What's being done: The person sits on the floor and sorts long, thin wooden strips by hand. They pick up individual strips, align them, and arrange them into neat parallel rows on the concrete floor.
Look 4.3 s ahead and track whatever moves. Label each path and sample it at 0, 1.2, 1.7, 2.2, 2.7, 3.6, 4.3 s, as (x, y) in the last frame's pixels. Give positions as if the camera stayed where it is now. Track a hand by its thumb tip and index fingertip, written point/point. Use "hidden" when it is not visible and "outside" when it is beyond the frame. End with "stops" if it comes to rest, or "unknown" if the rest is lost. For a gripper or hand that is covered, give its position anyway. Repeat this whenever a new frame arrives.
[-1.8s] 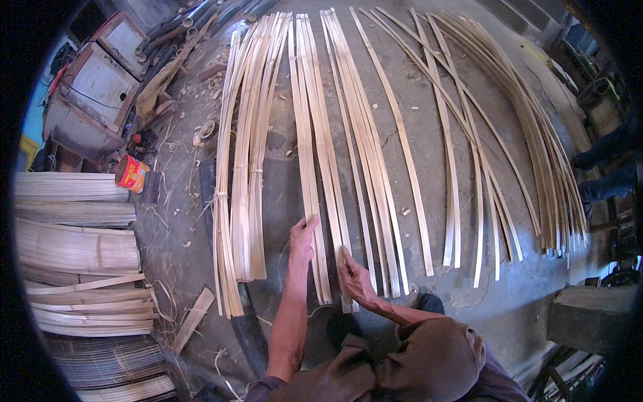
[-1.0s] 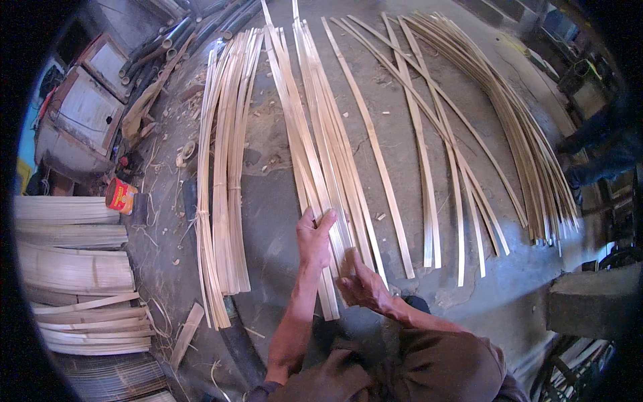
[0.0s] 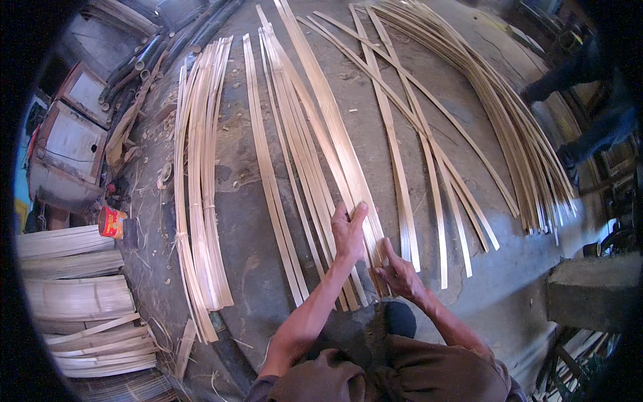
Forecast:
bunch of pale bamboo strips: (340, 144) (341, 156) (339, 157) stops
long flat bamboo strip: (343, 148) (343, 148) (343, 148) (356, 147) (356, 152) (349, 155) (347, 157)
left hand: (363, 205)/(361, 204) (364, 217)/(363, 216) (360, 220)/(359, 219) (349, 220)/(354, 229) (353, 223)/(353, 234) (355, 231)/(351, 223) (359, 230)/(342, 219)
right hand: (376, 272)/(387, 238) (386, 258)/(389, 243) (377, 259)/(373, 260) (397, 266)/(400, 262) (374, 261)/(376, 244) (377, 252)/(384, 238) (375, 253)/(376, 233)

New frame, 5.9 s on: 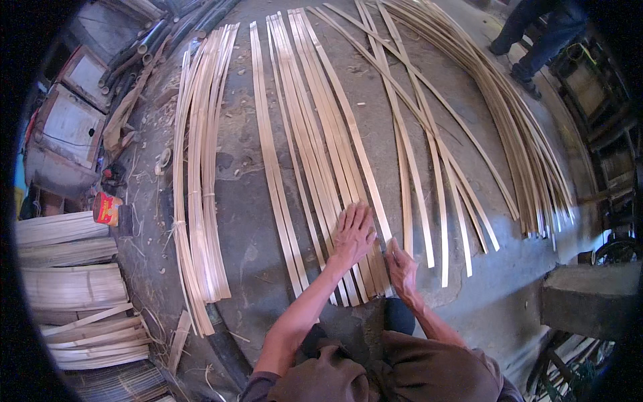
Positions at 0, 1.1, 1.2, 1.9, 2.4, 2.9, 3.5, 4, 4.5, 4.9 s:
long flat bamboo strip: (361, 149) (361, 151) (367, 151) (364, 149) (348, 149) stops
left hand: (374, 234)/(369, 208) (373, 234)/(366, 207) (373, 234)/(366, 207) (369, 229)/(361, 205) (347, 227)/(336, 205) (345, 227)/(334, 205) (316, 227)/(301, 214) (318, 228)/(308, 222) (322, 221)/(319, 218) (316, 221)/(311, 223)
right hand: (388, 253)/(393, 238) (388, 261)/(394, 242) (391, 259)/(397, 240) (391, 260)/(398, 241) (365, 259)/(368, 243) (363, 267)/(367, 249) (336, 266)/(339, 246) (335, 272)/(336, 251) (340, 265)/(342, 246) (336, 270)/(339, 251)

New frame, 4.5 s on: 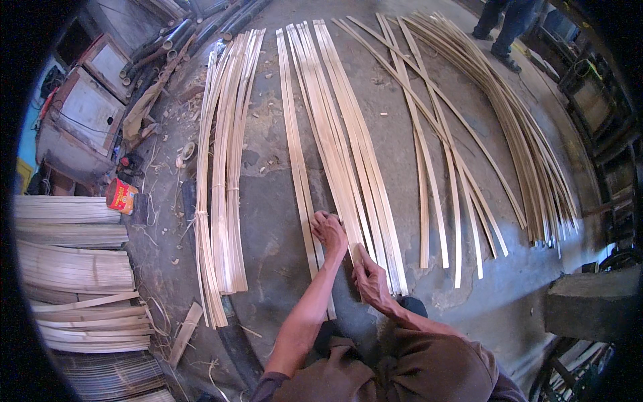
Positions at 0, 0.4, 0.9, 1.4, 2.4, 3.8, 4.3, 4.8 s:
narrow bamboo strip: (325, 163) (315, 163) (312, 168) (314, 169) (317, 163) (321, 163) (339, 158) (342, 158)
left hand: (339, 222)/(336, 219) (333, 222)/(328, 224) (325, 226)/(324, 223) (330, 228)/(327, 223) (330, 228)/(326, 224) (337, 219)/(335, 215) (356, 218)/(353, 212) (357, 238)/(352, 219)
right hand: (357, 263)/(359, 245) (353, 268)/(356, 250) (348, 279)/(353, 257) (353, 278)/(359, 255) (355, 279)/(356, 256) (349, 280)/(350, 255) (371, 269)/(373, 251) (373, 268)/(375, 253)

